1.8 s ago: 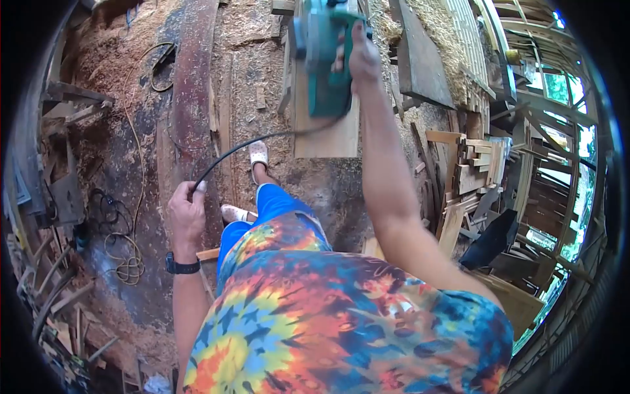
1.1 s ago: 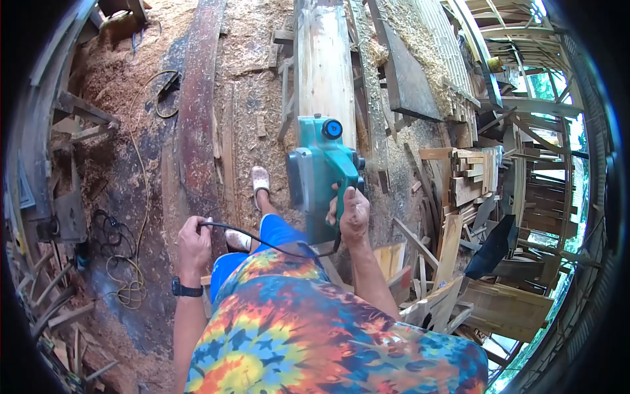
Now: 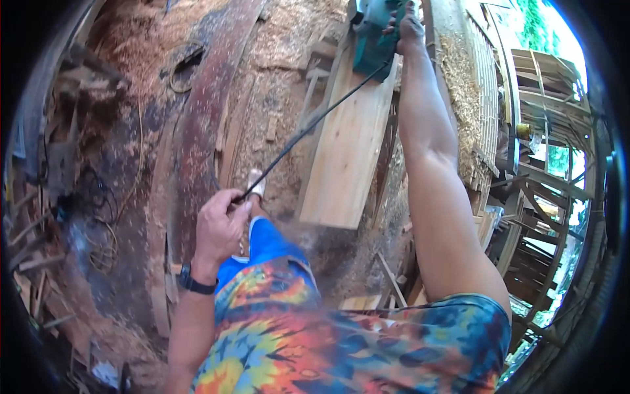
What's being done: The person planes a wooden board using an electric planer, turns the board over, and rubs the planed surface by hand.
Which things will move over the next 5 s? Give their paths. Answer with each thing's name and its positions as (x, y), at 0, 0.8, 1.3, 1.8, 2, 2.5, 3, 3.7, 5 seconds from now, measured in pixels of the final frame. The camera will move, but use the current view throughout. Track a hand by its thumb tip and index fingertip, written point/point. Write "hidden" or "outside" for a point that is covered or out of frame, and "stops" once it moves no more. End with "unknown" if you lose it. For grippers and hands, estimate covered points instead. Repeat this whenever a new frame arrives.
green electric planer: (377, 30) (302, 265) (323, 183) (363, 43) (369, 15) (348, 126) (325, 219) (372, 23) (361, 183)
black power cord: (307, 129) (232, 294) (246, 247) (268, 159) (302, 95) (236, 215) (214, 246) (275, 111) (256, 226)
left hand: (244, 203)/(238, 195) (179, 258)/(179, 255) (184, 240)/(184, 238) (213, 187)/(211, 186) (230, 172)/(226, 166) (181, 213)/(180, 211) (176, 228)/(177, 225) (208, 181)/(204, 180) (204, 213)/(202, 212)
right hand: (411, 6)/(392, 16) (339, 294)/(320, 278) (362, 193)/(339, 192) (396, 16)/(377, 33) outside/(384, 1) (380, 113)/(357, 126) (340, 235)/(323, 235) outside/(378, 13) (381, 193)/(358, 197)

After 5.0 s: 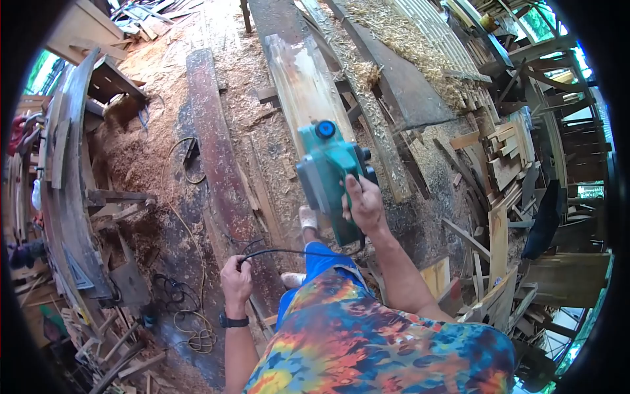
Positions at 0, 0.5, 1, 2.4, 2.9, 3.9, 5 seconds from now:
green electric planer: (334, 177) (296, 63) (342, 133) (326, 75) (299, 24) (303, 39) outside
black power cord: (290, 251) (285, 170) (313, 240) (313, 176) (288, 120) (243, 158) (165, 76)
left hand: (246, 259)/(246, 260) (249, 231)/(248, 233) (263, 266)/(262, 267) (256, 194)/(257, 195) (270, 196)/(262, 192) (172, 224)/(170, 227) (130, 75)/(128, 77)
right hand: (349, 176)/(343, 189) (296, 32)/(296, 53) (353, 114)/(347, 133) (338, 57)/(335, 77) outside/(300, 9) (315, 10)/(311, 29) outside/(302, 0)

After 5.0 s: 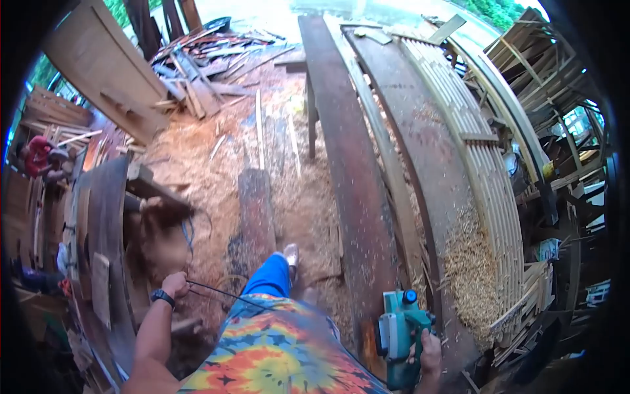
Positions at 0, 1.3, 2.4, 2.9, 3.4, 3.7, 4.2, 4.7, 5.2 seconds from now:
green electric planer: (404, 335) (320, 54) (303, 39) (300, 31) (302, 26) (298, 14) (299, 14) (301, 23) (300, 10)
black power cord: (236, 297) (215, 90) (207, 61) (272, 82) (266, 58) (272, 45) (269, 37) (272, 50) (274, 33)
left hand: (189, 283)/(185, 281) (159, 80)/(157, 84) (166, 53)/(163, 59) (234, 92)/(234, 94) (235, 60)/(231, 62) (233, 50)/(232, 52) (239, 42)/(237, 45) (240, 48)/(239, 50) (247, 39)/(245, 42)
right hand: (427, 328)/(414, 334) (334, 35)/(328, 44) (314, 19)/(310, 28) (311, 18)/(309, 29) (311, 16)/(309, 27) (305, 3)/(305, 12) (305, 2)/(304, 10) (309, 16)/(307, 25) outside/(303, 7)

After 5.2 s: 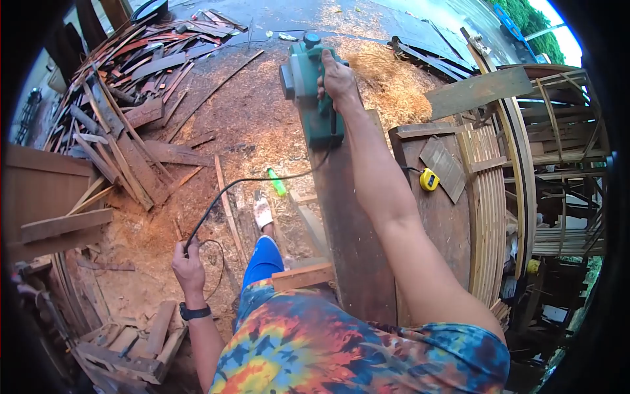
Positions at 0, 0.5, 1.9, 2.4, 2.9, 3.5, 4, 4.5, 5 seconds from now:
green electric planer: (313, 87) (329, 158) (331, 227) (316, 156) (301, 80) (341, 256) (314, 129) (308, 101) (344, 278)
black power cord: (246, 179) (239, 215) (249, 246) (247, 211) (229, 165) (255, 274) (238, 200) (226, 181) (259, 279)
left hand: (193, 241)/(194, 248) (175, 248)/(177, 256) (175, 241)/(177, 244) (182, 237)/(184, 239) (171, 228)/(172, 234) (181, 247)/(181, 248) (175, 240)/(176, 241) (160, 233)/(163, 237) (192, 248)/(194, 250)
right hand: (326, 52)/(320, 72) (346, 136)/(337, 154) (361, 227)/(347, 233) (341, 134)/(332, 152) (316, 44)/(310, 66) (366, 269)/(352, 259) (331, 96)/(325, 118) (322, 65)/(315, 86) (369, 294)/(355, 288)

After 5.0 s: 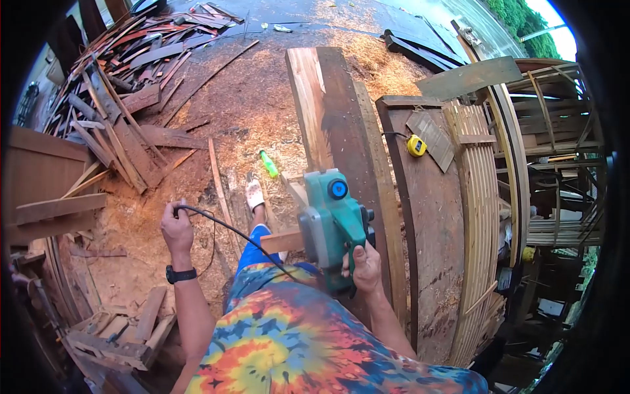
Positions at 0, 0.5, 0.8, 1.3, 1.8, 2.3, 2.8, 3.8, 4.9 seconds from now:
green electric planer: (333, 227) (317, 137) (302, 67) (306, 83) (338, 229) (303, 101) (298, 67) (313, 97) (407, 234)
black power cord: (246, 237) (243, 182) (234, 143) (229, 151) (249, 242) (238, 164) (219, 146) (245, 155) (265, 251)
left hand: (181, 201)/(183, 205) (173, 200)/(176, 202) (166, 188)/(168, 190) (156, 190)/(159, 194) (178, 211)/(179, 216) (173, 195)/(174, 199) (141, 190)/(144, 196) (174, 176)/(176, 182) (176, 186)/(175, 199)
right hand: (359, 241)/(344, 240) (337, 118)/(327, 136) (314, 36)/(309, 57) (320, 58)/(312, 75) (362, 250)/(348, 247) (320, 80)/(313, 97) (307, 39)/(304, 57) (321, 79)/(316, 99) (405, 250)/(416, 230)

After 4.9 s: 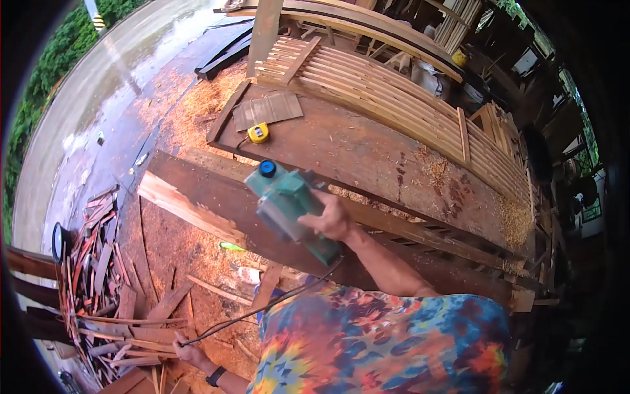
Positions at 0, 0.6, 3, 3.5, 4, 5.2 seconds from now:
green electric planer: (292, 207) (384, 137) hidden hidden hidden hidden
black power cord: (264, 308) (326, 267) hidden hidden (281, 389) (266, 335)
left hand: (175, 333)/(185, 338) (287, 335)/(281, 332) unknown
right hand: (302, 219)/(299, 194) (382, 113)/(384, 112) unknown

